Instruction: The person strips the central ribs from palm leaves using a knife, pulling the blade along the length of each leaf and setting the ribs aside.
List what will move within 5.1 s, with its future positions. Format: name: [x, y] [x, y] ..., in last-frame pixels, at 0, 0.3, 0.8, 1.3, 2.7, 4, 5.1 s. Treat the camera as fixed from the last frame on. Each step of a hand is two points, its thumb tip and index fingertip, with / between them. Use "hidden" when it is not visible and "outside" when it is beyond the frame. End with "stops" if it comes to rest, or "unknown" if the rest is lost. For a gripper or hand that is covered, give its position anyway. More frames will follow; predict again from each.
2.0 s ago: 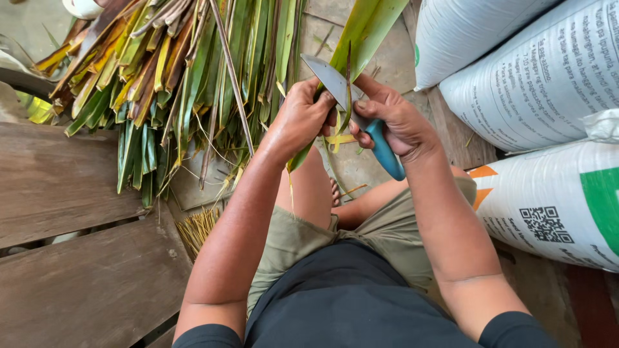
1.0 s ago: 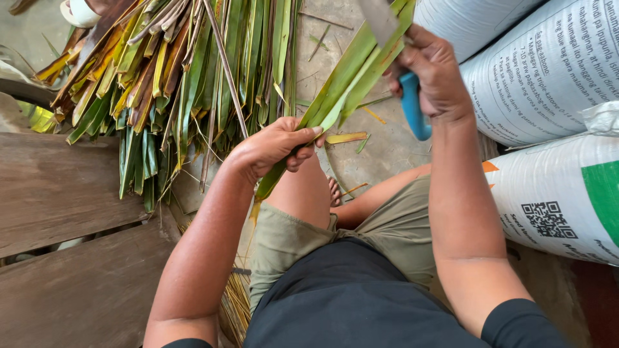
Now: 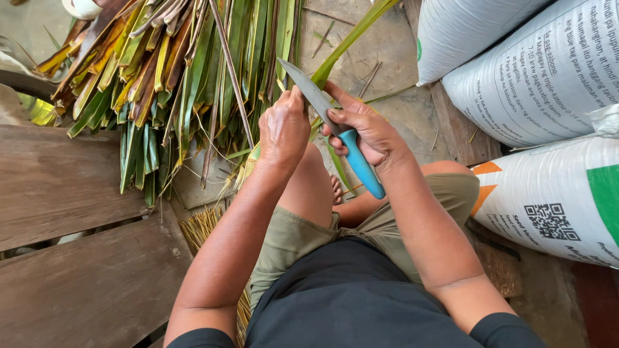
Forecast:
knife with blue handle: [337, 126] [328, 124] [373, 74] [351, 123] [385, 84] [326, 129] [309, 118]
green palm leaf with rib: [334, 58] [327, 62] [330, 73] [328, 61] [345, 81] [324, 59] [304, 58]
left hand: [299, 102]/[300, 105] [289, 111]/[291, 103] [268, 133]/[274, 117] [303, 110]/[311, 117] [310, 133]/[314, 147] [297, 103]/[302, 98] [279, 109]/[281, 105]
right hand: [328, 111]/[321, 82] [319, 112]/[315, 82] [366, 60]/[362, 30] [346, 118]/[333, 87] [380, 75]/[376, 41] [317, 115]/[308, 90] [300, 105]/[296, 70]

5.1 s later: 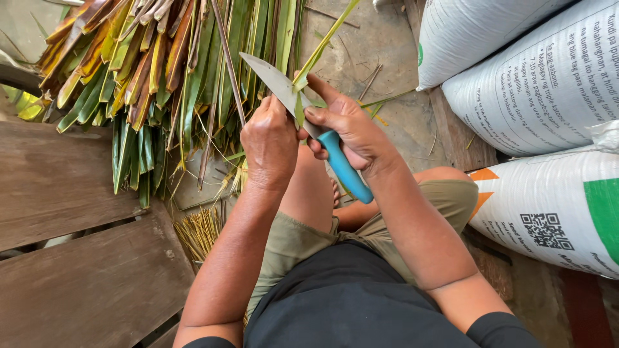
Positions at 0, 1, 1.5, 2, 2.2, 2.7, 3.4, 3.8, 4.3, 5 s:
knife with blue handle: [314, 126] [306, 136] [312, 105] [353, 56] [380, 38] [419, 55] [361, 90] [380, 68] [340, 105] [355, 70]
green palm leaf with rib: [311, 64] [295, 80] [299, 66] [302, 68] [300, 71] [247, 52] [282, 113] [290, 107] [268, 137] [259, 174]
left hand: [283, 115]/[285, 111] [266, 127]/[271, 121] [265, 123]/[267, 106] [259, 140]/[263, 122] [248, 141]/[251, 126] [235, 107]/[246, 102] [324, 97]/[332, 100] [294, 102]/[303, 98] [298, 96]/[311, 103] [293, 128]/[301, 134]
right hand: [306, 112]/[302, 76] [296, 123]/[287, 92] [303, 91]/[293, 57] [337, 34]/[327, 12] [365, 16]/outside [416, 27]/[405, 12] [356, 74]/[352, 74] [369, 48]/[369, 52] [330, 91]/[325, 58] [344, 51]/[349, 33]

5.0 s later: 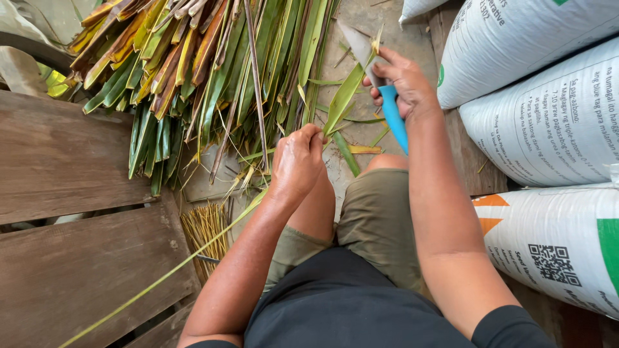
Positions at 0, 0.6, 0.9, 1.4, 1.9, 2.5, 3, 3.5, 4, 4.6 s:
knife with blue handle: [380, 85] [362, 97] [359, 99] [399, 94] [425, 76] [345, 125] [410, 83] [362, 101] [369, 101] [344, 117]
green palm leaf with rib: [276, 176] [271, 187] [273, 187] [281, 115] [279, 89] [316, 98] [308, 123] [287, 152] [252, 174] [261, 159]
left hand: [316, 135]/[322, 141] [311, 142]/[319, 147] [310, 145]/[317, 147] [278, 119]/[280, 114] [275, 94]/[280, 93] [315, 109]/[316, 103] [298, 138]/[300, 122] [330, 94]/[335, 100] [306, 102]/[316, 101] [317, 105]/[323, 101]
right hand: [372, 66]/[378, 49] [353, 86]/[353, 66] [349, 87]/[349, 74] [402, 77]/[412, 67] [425, 74]/[429, 68] [337, 114]/[330, 72] [407, 61]/[409, 28] [355, 83]/[350, 57] [360, 86]/[358, 88] [336, 103]/[330, 81]

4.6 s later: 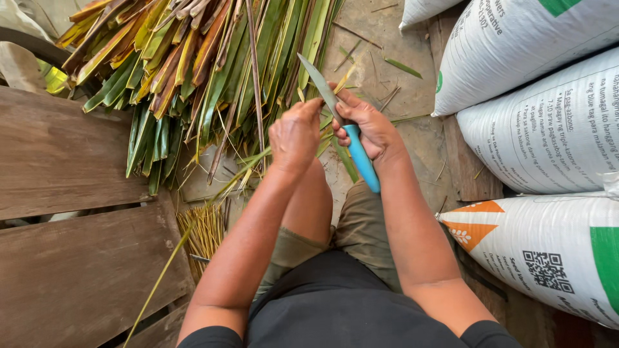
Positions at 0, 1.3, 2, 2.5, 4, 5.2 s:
knife with blue handle: [343, 120] [352, 122] [345, 121] [340, 107] [331, 134] [331, 135]
green palm leaf with rib: [259, 159] [251, 158] [256, 159] [261, 167] [244, 173] [243, 168]
left hand: [317, 108]/[323, 104] [324, 107]/[332, 100] [314, 98]/[317, 98] [309, 103]/[312, 97] [302, 107]/[309, 103] [302, 110]/[309, 109]
right hand: [335, 106]/[330, 84] [343, 108]/[339, 84] [337, 107]/[332, 79] [331, 91]/[324, 74] [323, 118]/[318, 91] [322, 120]/[317, 93]

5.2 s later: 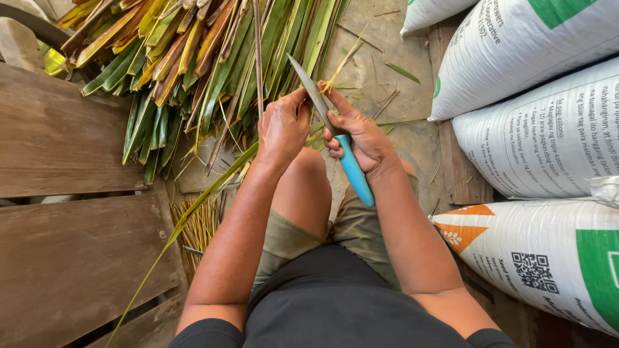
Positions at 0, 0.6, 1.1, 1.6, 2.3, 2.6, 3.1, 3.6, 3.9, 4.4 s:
knife with blue handle: [335, 129] [334, 120] [338, 126] [345, 130] [349, 115] [342, 104] [360, 103] [483, 77] [397, 99] [418, 61]
green palm leaf with rib: [247, 157] [255, 158] [261, 166] [246, 168] [278, 166] [312, 117] [334, 88] [183, 164] [233, 154] [317, 105]
left hand: [308, 101]/[315, 101] [310, 105]/[318, 102] [319, 112]/[325, 112] [306, 99]/[315, 92] [313, 109]/[323, 93] [321, 68]/[285, 65] [343, 76]/[333, 100] [257, 63]/[276, 59] [326, 77]/[333, 91] [310, 115]/[321, 121]
right hand: [327, 113]/[323, 86] [328, 104]/[324, 81] [333, 108]/[330, 87] [339, 116]/[329, 87] [345, 96]/[342, 67] [350, 103]/[338, 77] [361, 86]/[355, 53] [483, 56]/[500, 8] [394, 81]/[393, 48] [414, 34]/[413, 28]

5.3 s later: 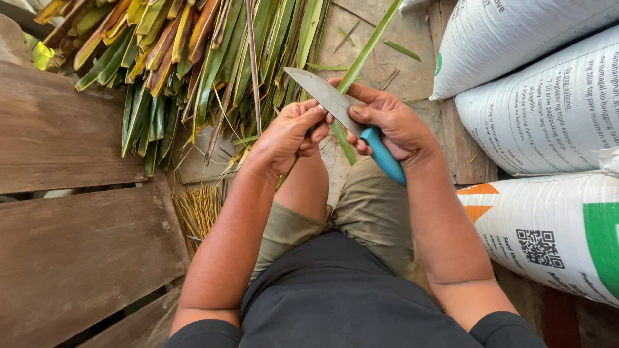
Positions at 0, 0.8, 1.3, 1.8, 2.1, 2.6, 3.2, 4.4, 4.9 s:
knife with blue handle: [354, 124] [378, 84] [395, 76] [350, 122] [339, 127] [338, 127] [339, 123] [370, 101] [335, 128]
green palm leaf with rib: [311, 130] [316, 123] [303, 144] [303, 95] [258, 154] [259, 156] [256, 161] [302, 115] [314, 88]
left hand: [327, 106]/[331, 117] [318, 123]/[322, 140] [300, 146]/[305, 155] [312, 90]/[319, 99] [308, 97]/[309, 104] [307, 107]/[311, 96] [305, 108]/[310, 99] [296, 120]/[305, 126] [301, 109]/[313, 103]
right hand: [348, 110]/[333, 81] [372, 65]/[367, 45] [388, 63]/[392, 47] [345, 108]/[342, 84] [335, 114]/[329, 83] [333, 113]/[325, 86] [335, 109]/[327, 86] [366, 83]/[356, 58] [330, 113]/[322, 83]

